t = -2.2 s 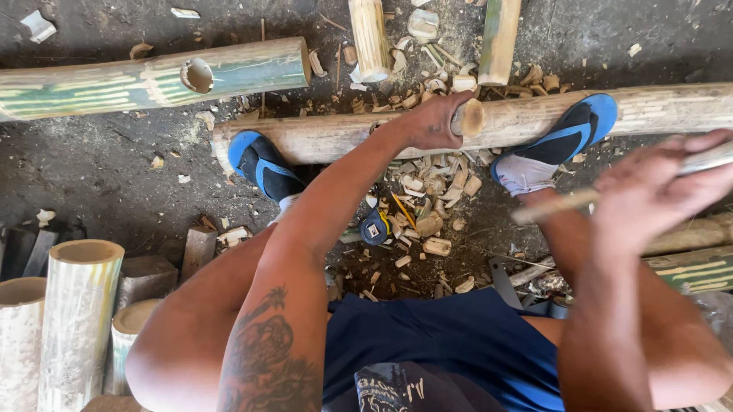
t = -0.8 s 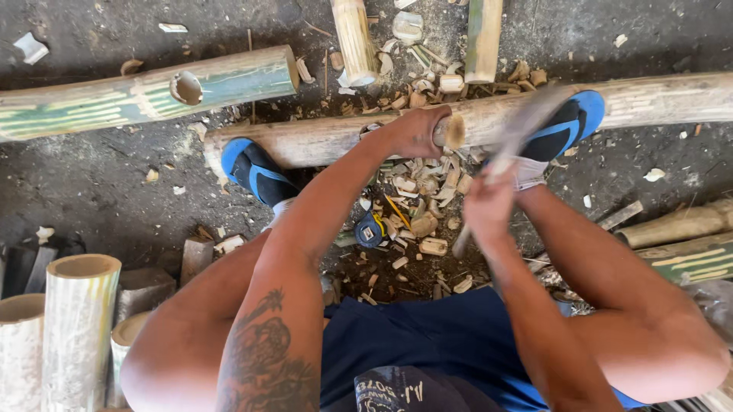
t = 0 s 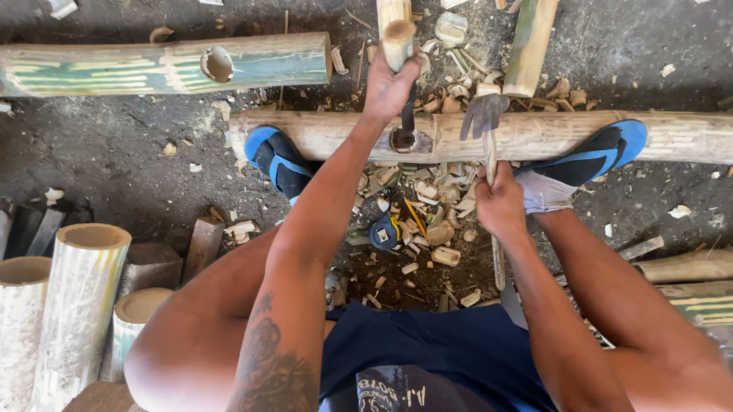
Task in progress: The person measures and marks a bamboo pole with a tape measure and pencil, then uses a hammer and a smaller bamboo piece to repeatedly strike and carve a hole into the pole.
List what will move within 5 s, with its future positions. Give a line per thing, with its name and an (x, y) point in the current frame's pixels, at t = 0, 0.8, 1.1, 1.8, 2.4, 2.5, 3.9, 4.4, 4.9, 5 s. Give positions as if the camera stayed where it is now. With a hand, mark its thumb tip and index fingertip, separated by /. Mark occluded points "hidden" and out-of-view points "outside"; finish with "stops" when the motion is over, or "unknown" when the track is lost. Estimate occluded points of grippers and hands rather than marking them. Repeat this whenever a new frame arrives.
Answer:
claw hammer with wooden handle: (490, 151) (464, 63) (464, 55) (436, 120) (494, 97) (498, 90) (434, 105) (481, 108) (458, 107) (430, 122)
wooden-handled chisel: (402, 69) (405, 66) hidden hidden (412, 63) (412, 61) hidden (431, 80) (397, 93) (399, 115)
left hand: (416, 64)/(415, 44) (426, 76)/(430, 45) (430, 74)/(432, 44) (428, 101)/(425, 74) (433, 69)/(425, 43) (430, 69)/(424, 41) (430, 98)/(422, 70) (457, 100)/(448, 60) (427, 111)/(414, 76) (421, 116)/(410, 86)
right hand: (485, 182)/(485, 175) (490, 99)/(492, 78) (472, 74)/(478, 54) (453, 131)/(459, 93) (493, 131)/(491, 121) (499, 126)/(496, 115) (453, 139)/(462, 116) (481, 148)/(484, 137) (465, 149)/(475, 127) (457, 153)/(465, 133)

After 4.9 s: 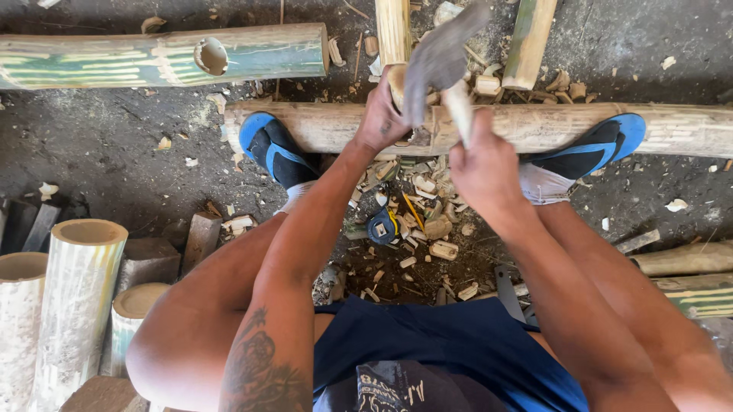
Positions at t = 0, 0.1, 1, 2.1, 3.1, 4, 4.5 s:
claw hammer with wooden handle: (457, 103) (430, 118) (428, 120) (473, 138) (411, 121) (436, 110) (458, 129)
wooden-handled chisel: (397, 89) (399, 111) (399, 112) (394, 89) (384, 113) (387, 116) (402, 90)
left hand: (427, 107)/(414, 73) (420, 113)/(410, 82) (424, 115)/(404, 84) (422, 96)/(405, 69) (417, 118)/(385, 92) (417, 126)/(403, 106) (415, 102)/(399, 70)
right hand: (464, 144)/(474, 123) (456, 148)/(464, 128) (455, 128)/(457, 110) (473, 161)/(481, 149) (435, 135)/(439, 102) (448, 146)/(454, 124) (462, 161)/(462, 153)

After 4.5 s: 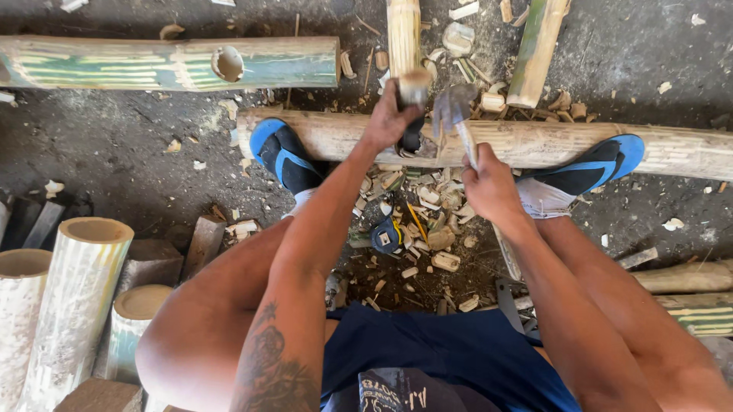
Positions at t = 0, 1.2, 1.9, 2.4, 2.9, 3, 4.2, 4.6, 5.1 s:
claw hammer with wooden handle: (466, 140) (471, 26) (557, 118) (485, 120) (511, 97) (513, 90) (545, 39) (482, 151) (512, 133)
wooden-handled chisel: (412, 101) (429, 80) (427, 92) (396, 111) (403, 78) (407, 79) (430, 112) (404, 127) (414, 100)
left hand: (424, 112)/(409, 82) (447, 87)/(428, 67) (447, 99)/(426, 78) (423, 110)/(392, 97) (424, 77)/(405, 60) (427, 77)/(409, 60) (452, 118)/(430, 94) (426, 127)/(403, 109) (438, 102)/(428, 85)
right hand: (469, 170)/(469, 163) (498, 68)/(503, 45) (500, 56)/(521, 13) (488, 149)/(495, 141) (511, 132)/(510, 124) (514, 127)/(513, 117) (528, 90)/(537, 61) (489, 176)/(498, 164) (516, 167)/(515, 158)

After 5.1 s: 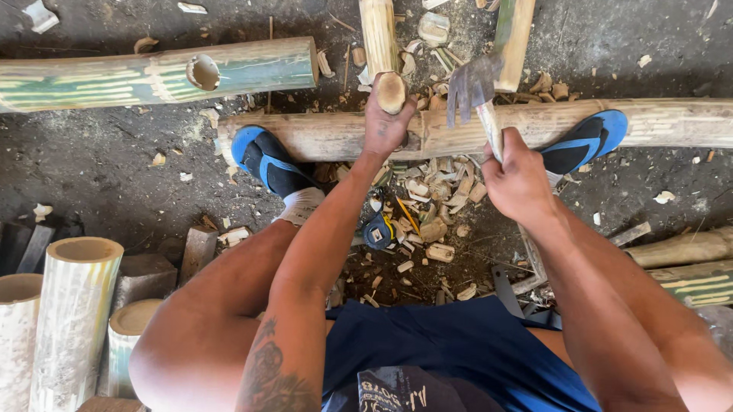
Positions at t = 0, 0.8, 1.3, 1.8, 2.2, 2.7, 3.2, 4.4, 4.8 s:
claw hammer with wooden handle: (488, 124) (443, 129) (456, 118) (437, 157) (485, 136) (490, 130) (487, 114) (442, 122) (468, 130)
wooden-handled chisel: (391, 97) (407, 124) (416, 127) (410, 150) (381, 90) (400, 112) (402, 111) (396, 121) (403, 127)
left hand: (415, 97)/(403, 81) (435, 128)/(428, 106) (436, 137)/(423, 109) (426, 148)/(416, 120) (407, 83)/(393, 66) (421, 112)/(416, 101) (427, 116)/(422, 102) (423, 130)/(411, 101) (419, 142)/(416, 119)
right hand: (494, 157)/(493, 149) (476, 157)/(481, 143) (490, 157)/(494, 143) (452, 182)/(460, 167) (487, 173)/(486, 163) (492, 163)/(492, 153) (493, 146)/(491, 136) (465, 152)/(470, 128) (467, 143)/(466, 130)

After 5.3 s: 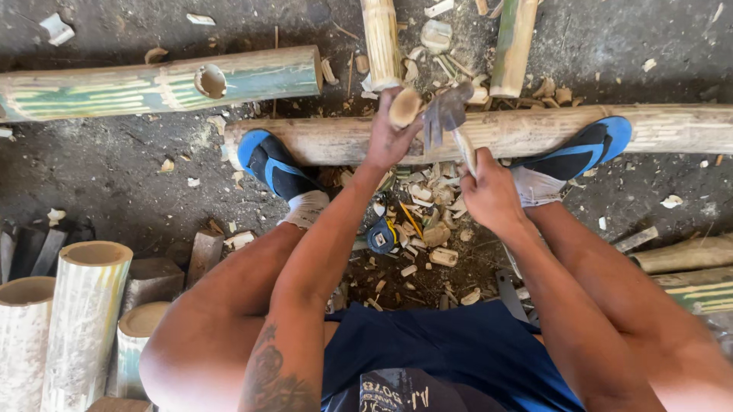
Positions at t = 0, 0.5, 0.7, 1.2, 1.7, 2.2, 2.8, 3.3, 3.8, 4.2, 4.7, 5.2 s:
claw hammer with wooden handle: (464, 145) (480, 127) (455, 130) (439, 149) (434, 148) (497, 127) (463, 114) (403, 108) (406, 86) (411, 109) (428, 136) (434, 152)
wooden-handled chisel: (402, 112) (416, 111) (409, 121) (407, 141) (400, 126) (393, 109) (366, 105) (371, 116) (377, 115) (389, 130) hidden hidden
left hand: (420, 117)/(403, 96) (436, 120)/(428, 103) (435, 124)/(427, 107) (432, 137)/(423, 114) (423, 145)/(419, 122) (417, 111)/(397, 93) (389, 97)/(374, 90) (394, 112)/(380, 97) (401, 114)/(387, 107) (415, 130)/(401, 117) (410, 122)/(397, 104) (429, 146)/(422, 127)
right hand: (468, 175)/(470, 166) (485, 158)/(487, 148) (473, 161)/(479, 147) (461, 171)/(466, 159) (447, 168)/(454, 157) (490, 159)/(493, 151) (465, 146)/(464, 138) (433, 134)/(434, 108) (440, 121)/(442, 102) (447, 145)/(446, 120) (453, 167)/(457, 152) (449, 178)/(456, 164)

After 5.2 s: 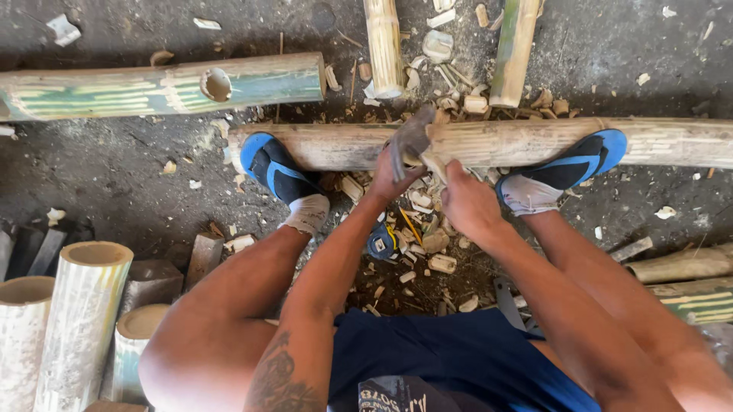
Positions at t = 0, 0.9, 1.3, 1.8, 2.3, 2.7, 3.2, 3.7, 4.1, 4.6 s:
claw hammer with wooden handle: (434, 165) (483, 136) (423, 134) (423, 163) (434, 170) (462, 171) (458, 164) (465, 120) (434, 114) (421, 108)
wooden-handled chisel: hidden (391, 117) (399, 136) (398, 147) (397, 158) (397, 166) (373, 112) (386, 113) (390, 119) (383, 121)
left hand: (429, 158)/(422, 139) (416, 114)/(402, 102) (428, 134)/(423, 123) (422, 151)/(415, 138) (411, 145)/(402, 127) (423, 182)/(419, 156) (388, 101)/(365, 89) (411, 115)/(397, 100) (409, 124)/(398, 104) (409, 125)/(396, 107)
right hand: (449, 191)/(455, 176) (486, 167)/(483, 159) (460, 159)/(460, 135) (448, 183)/(453, 163) (449, 188)/(456, 176) (462, 192)/(468, 175) (458, 190)/(465, 176) (466, 147)/(470, 131) (456, 148)/(460, 122) (448, 145)/(452, 123)

